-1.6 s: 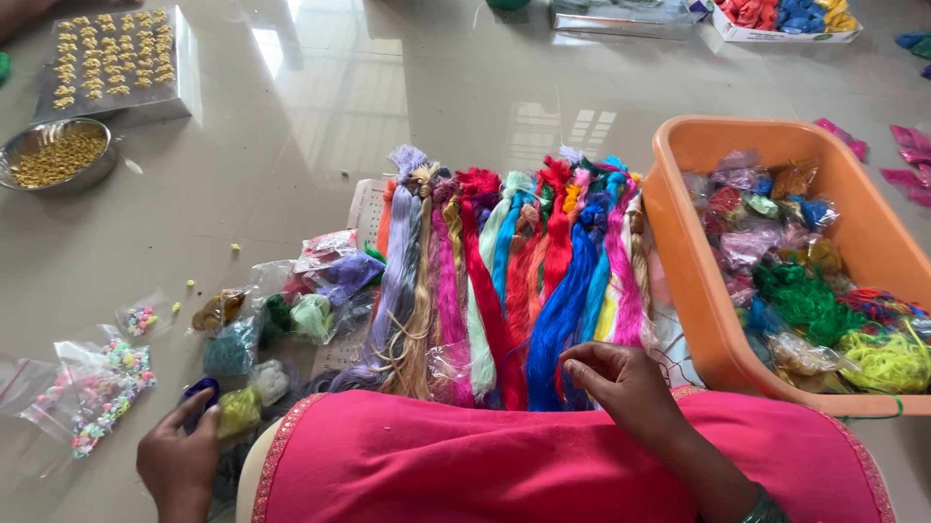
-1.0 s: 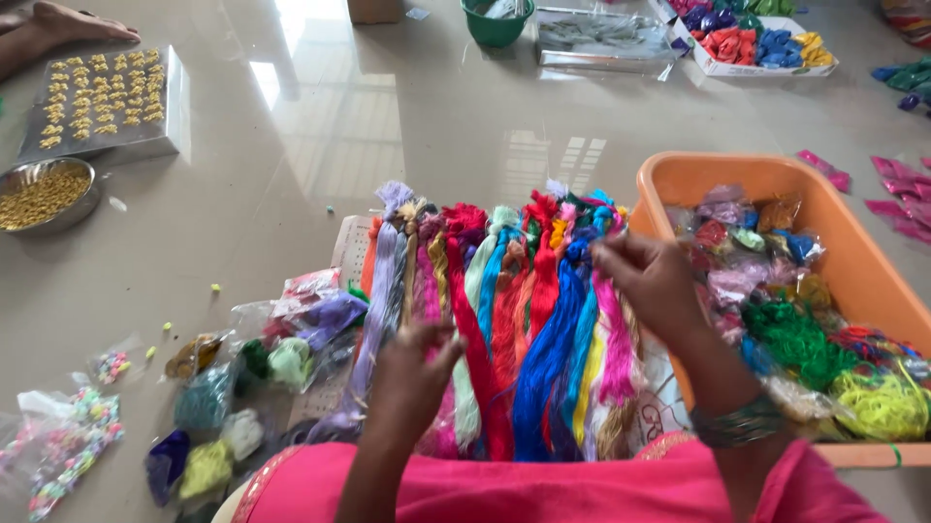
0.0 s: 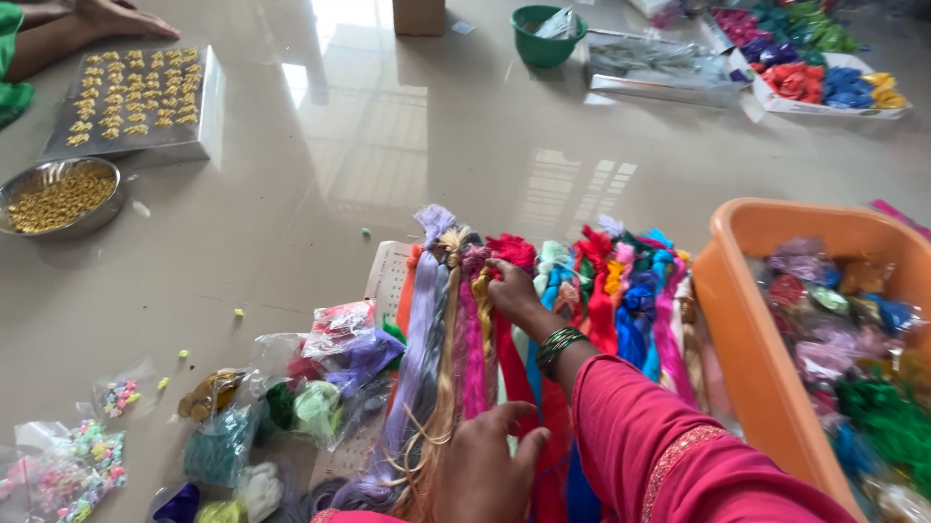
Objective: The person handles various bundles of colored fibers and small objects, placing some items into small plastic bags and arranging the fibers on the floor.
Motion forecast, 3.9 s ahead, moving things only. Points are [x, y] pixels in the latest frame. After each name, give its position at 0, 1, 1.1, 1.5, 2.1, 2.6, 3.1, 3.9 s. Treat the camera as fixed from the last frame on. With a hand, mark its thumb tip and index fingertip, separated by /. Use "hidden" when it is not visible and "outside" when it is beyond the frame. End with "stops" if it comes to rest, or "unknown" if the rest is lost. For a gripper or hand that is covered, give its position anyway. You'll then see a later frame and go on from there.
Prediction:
red thread bundle: [508, 356] [513, 354] [515, 355] [521, 336] [584, 405] [613, 457] [605, 484] [645, 351]
left hand: [540, 428]/[526, 403] [551, 448]/[534, 415] [550, 447]/[533, 412] [552, 448]/[533, 417] [613, 473]/[558, 375] [570, 472]/[584, 460] [557, 467]/[570, 446] [551, 453]/[561, 442]
right hand: [494, 277]/[489, 259] [500, 262]/[490, 253] [494, 263]/[487, 259] [585, 256]/[561, 252] [639, 387]/[614, 400] [743, 442]/[717, 443] [658, 513]/[628, 474] outside/[862, 342]

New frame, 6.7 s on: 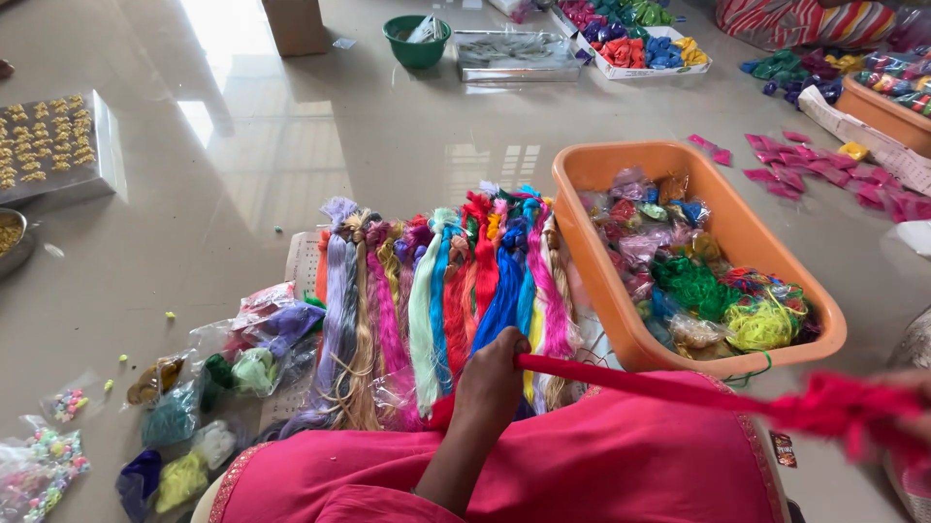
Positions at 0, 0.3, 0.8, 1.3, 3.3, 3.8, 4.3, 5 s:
red thread bundle: [669, 389] [622, 393] [606, 362] [602, 257] [637, 328] [629, 311] [617, 323] [562, 341]
left hand: [519, 349]/[520, 346] [515, 339]/[517, 332] [470, 326]/[474, 323] [447, 348]/[453, 338] [420, 378]/[426, 399] [391, 336]/[398, 360] [375, 329]/[385, 343] [419, 352]/[443, 358]
right hand: [889, 429]/[871, 399] [696, 413]/[682, 354] [678, 386]/[674, 381] [741, 200]/[707, 179] unknown

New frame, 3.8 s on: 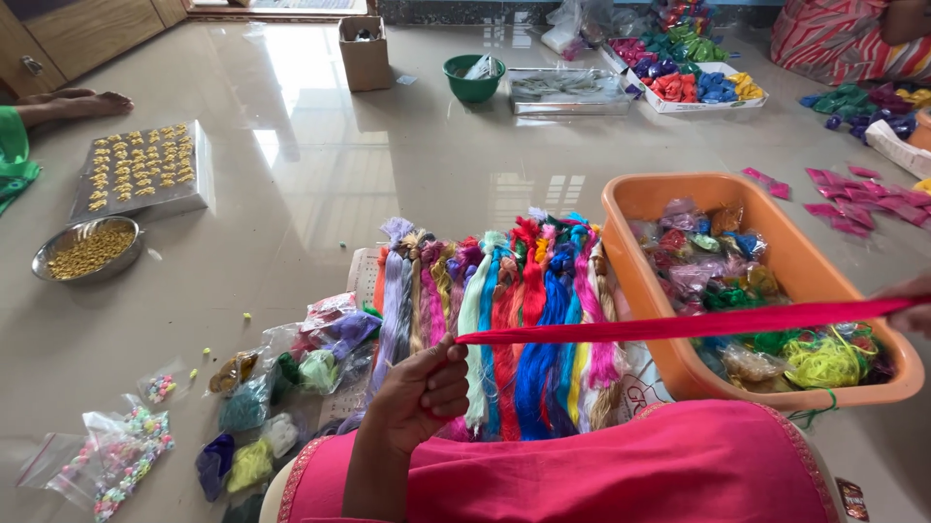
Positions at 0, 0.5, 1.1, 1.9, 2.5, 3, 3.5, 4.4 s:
red thread bundle: [676, 327] [664, 341] [607, 354] [515, 342] [521, 339] [524, 349] stops
left hand: [444, 339]/[451, 361] [430, 332]/[439, 344] [468, 357]/[491, 364] [515, 353]/[511, 365] [503, 353]/[519, 357] [508, 356]/[521, 365] [520, 374]/[523, 375] [516, 377]/[508, 380]

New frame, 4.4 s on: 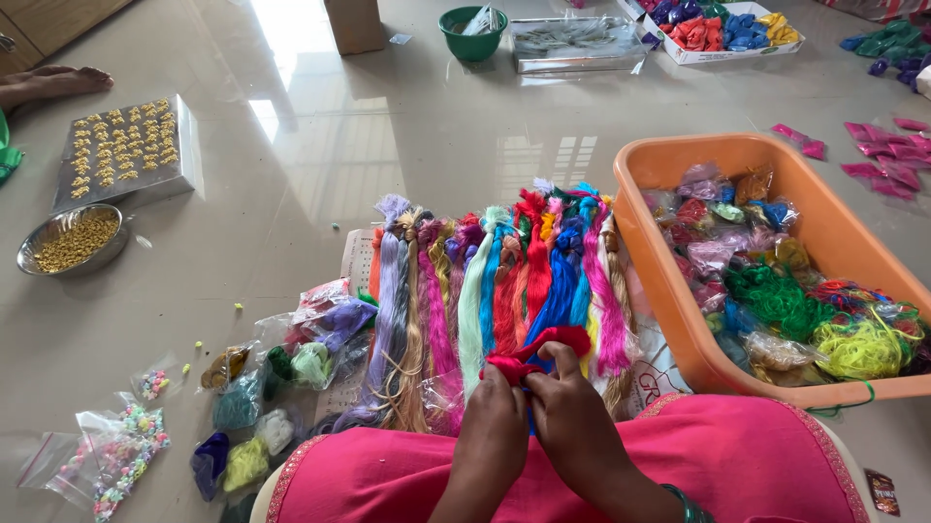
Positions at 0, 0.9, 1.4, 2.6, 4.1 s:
red thread bundle: [527, 357] [537, 353] [542, 350] [500, 397] [504, 429]
left hand: [514, 383]/[506, 385] [521, 392]/[503, 375] [509, 367]/[500, 365] [489, 397]/[491, 433] [514, 425]/[507, 452]
right hand: [528, 389]/[525, 380] [530, 394]/[534, 382] [528, 385]/[528, 360] [512, 424]/[512, 422] [520, 455]/[499, 391]

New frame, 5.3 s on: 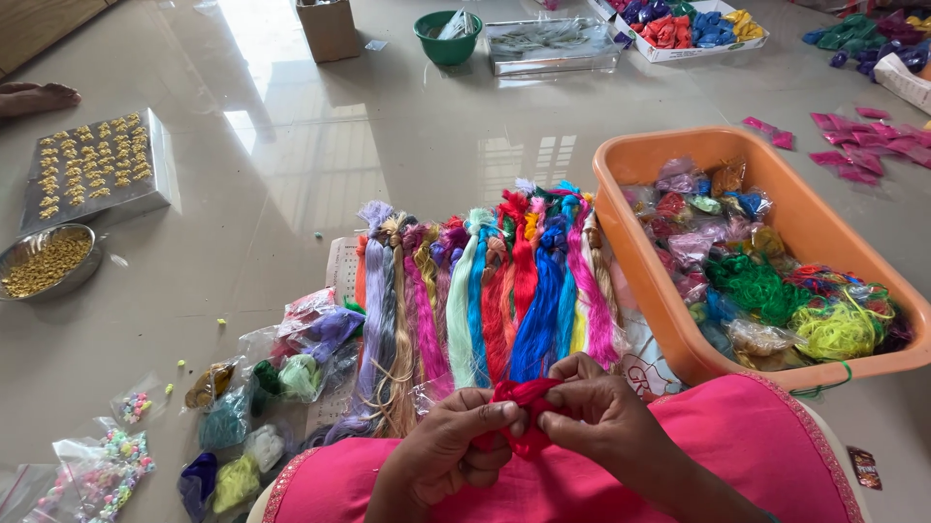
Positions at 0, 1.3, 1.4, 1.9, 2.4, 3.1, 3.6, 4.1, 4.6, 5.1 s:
red thread bundle: [527, 407] [521, 389] [526, 387] [536, 379] [540, 384] [532, 375] [552, 374] [529, 389] [521, 389] [534, 388]
left hand: [505, 405]/[507, 429] [526, 385]/[532, 375] [529, 383]/[532, 373] [527, 390]/[525, 375] [522, 391]/[528, 398] [517, 386]/[517, 377] [522, 388]/[536, 387] [511, 383]/[521, 387] [497, 374]/[499, 388] [510, 379]/[509, 402]
right hand: [546, 429]/[528, 426] [536, 410]/[529, 396] [546, 395]/[534, 388] [573, 362]/[560, 371] [570, 355]/[553, 360] [562, 361]/[555, 338] [600, 344]/[592, 323] [546, 389]/[535, 359] [519, 428]/[513, 367] [546, 379]/[537, 351]

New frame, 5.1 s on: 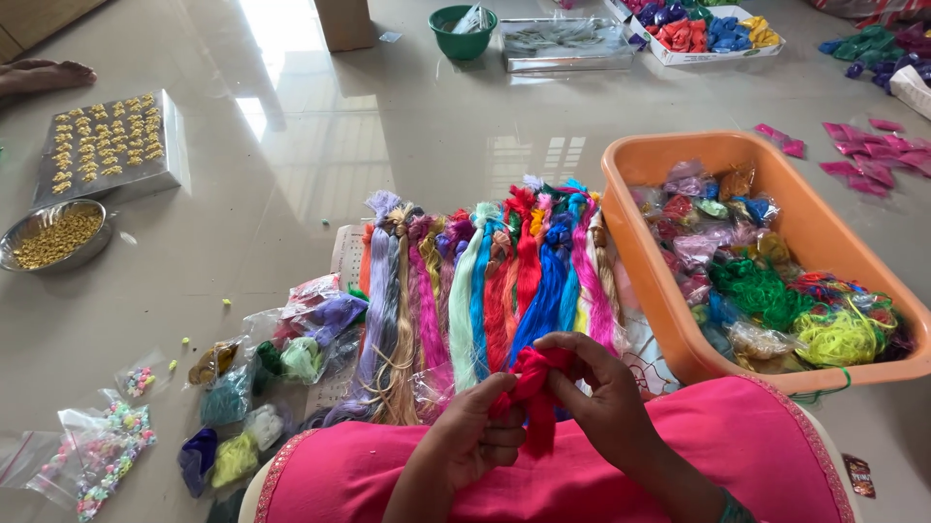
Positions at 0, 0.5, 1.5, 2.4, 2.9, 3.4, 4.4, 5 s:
red thread bundle: [535, 385] [521, 371] [553, 337] [593, 335] [556, 353] [531, 307] [508, 436] [580, 435]
left hand: [511, 375]/[510, 397] [494, 369]/[487, 385] [472, 363]/[478, 365] [445, 389]/[464, 408] [395, 370]/[412, 375] [376, 387]/[384, 388] [275, 475]/[289, 479] [594, 505]/[575, 386]
right hand: [547, 376]/[540, 348] [543, 375]/[539, 355] [653, 290]/[641, 274] [745, 273]/[743, 265] [708, 302]/[687, 293] [694, 201]/[684, 168] [735, 365]/[708, 348] [662, 407]/[631, 397]

